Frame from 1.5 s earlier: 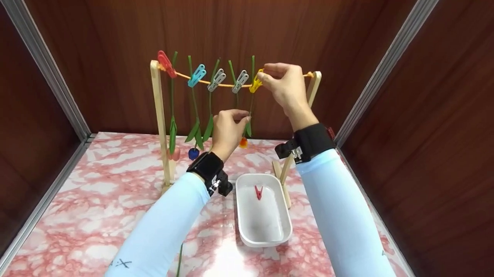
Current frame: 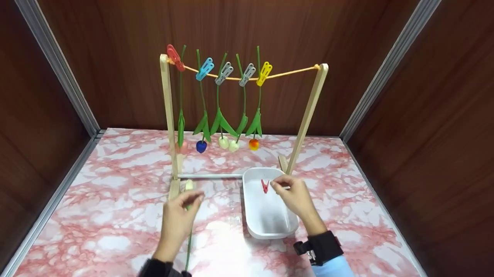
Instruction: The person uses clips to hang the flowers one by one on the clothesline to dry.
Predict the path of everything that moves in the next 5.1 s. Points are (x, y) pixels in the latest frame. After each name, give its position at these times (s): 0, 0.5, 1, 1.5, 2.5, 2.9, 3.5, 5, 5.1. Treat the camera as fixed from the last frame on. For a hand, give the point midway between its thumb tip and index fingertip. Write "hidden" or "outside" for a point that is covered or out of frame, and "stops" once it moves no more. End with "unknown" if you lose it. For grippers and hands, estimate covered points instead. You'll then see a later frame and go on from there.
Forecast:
red clothespin: (265, 186) (265, 186) (261, 188) (257, 189) (255, 176) (245, 203) (246, 201) (265, 193) (265, 191)
white tulip with green stem and leaves: (189, 212) (189, 212) (189, 212) (189, 212) (189, 212) (189, 212) (189, 212) (204, 210) (212, 209)
left hand: (207, 193) (210, 218) (212, 222) (216, 214) (225, 194) (244, 197) (248, 204) (211, 218) (216, 211)
right hand: (275, 181) (271, 190) (267, 187) (265, 186) (261, 173) (253, 199) (247, 199) (272, 182) (272, 179)

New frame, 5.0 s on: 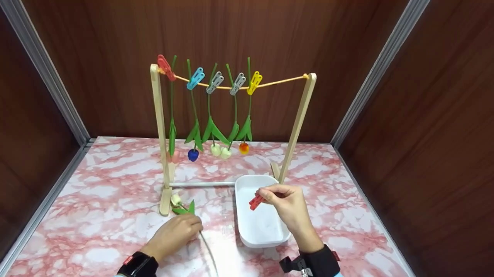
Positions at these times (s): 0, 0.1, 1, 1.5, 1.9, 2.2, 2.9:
red clothespin: (256, 201) (256, 199) (266, 164) (291, 98) (284, 67) (282, 69) (276, 85)
white tulip with green stem and leaves: (193, 219) (200, 219) (234, 161) (267, 129) (274, 116) stops
left hand: (203, 227) (208, 220) (236, 151) (269, 121) (278, 110) stops
right hand: (263, 189) (264, 187) (276, 152) (301, 86) (292, 52) (287, 55) (279, 70)

